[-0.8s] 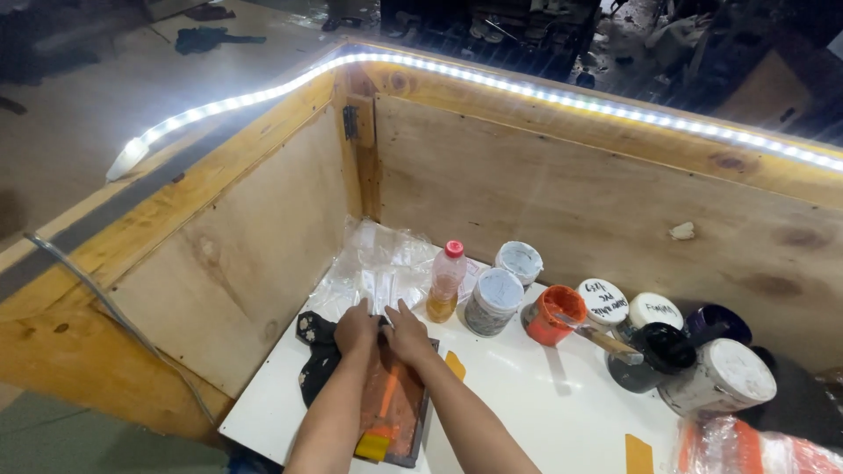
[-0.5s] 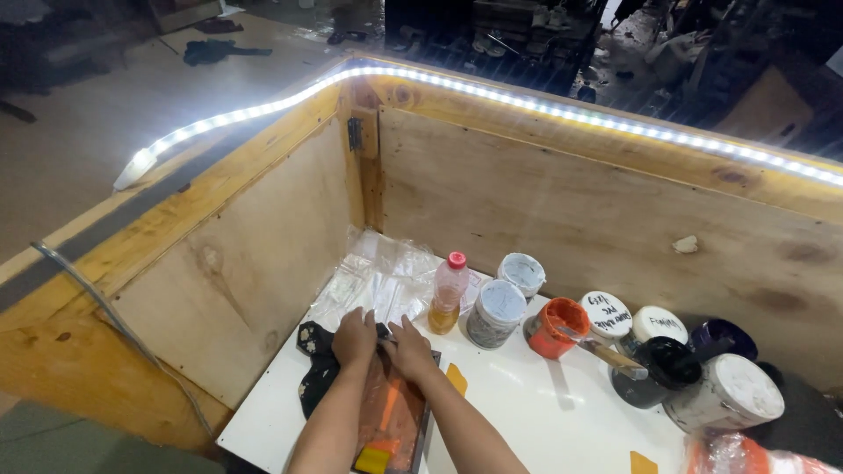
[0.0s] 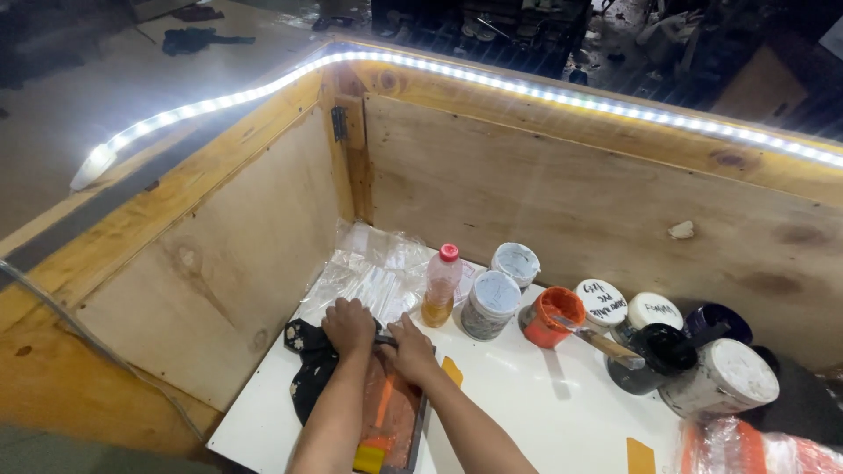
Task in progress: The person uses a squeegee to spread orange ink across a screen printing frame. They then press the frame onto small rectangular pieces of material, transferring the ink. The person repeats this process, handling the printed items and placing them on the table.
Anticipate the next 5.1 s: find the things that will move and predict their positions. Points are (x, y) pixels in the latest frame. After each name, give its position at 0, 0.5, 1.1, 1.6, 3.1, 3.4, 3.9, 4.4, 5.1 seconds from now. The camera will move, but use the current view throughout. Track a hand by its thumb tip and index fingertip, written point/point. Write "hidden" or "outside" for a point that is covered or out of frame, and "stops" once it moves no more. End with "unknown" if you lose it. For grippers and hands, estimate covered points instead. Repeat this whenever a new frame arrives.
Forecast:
clear plastic bag: (374, 283) (372, 284) (380, 279) (382, 283) (551, 430) (552, 426) (552, 425) (551, 429) (552, 433)
left hand: (365, 311)/(357, 309) (366, 300)/(366, 305) (381, 300)/(381, 312) (407, 297)/(391, 306) (521, 470)/(497, 427) (513, 460)/(486, 425) (510, 460)/(488, 427) outside/(503, 429) (492, 455)/(494, 422)
right hand: (381, 345)/(389, 324) (385, 332)/(390, 313) (380, 307)/(389, 300) (390, 310)/(392, 303) outside/(604, 468) outside/(611, 466) outside/(610, 468) (566, 467)/(592, 444) outside/(623, 472)

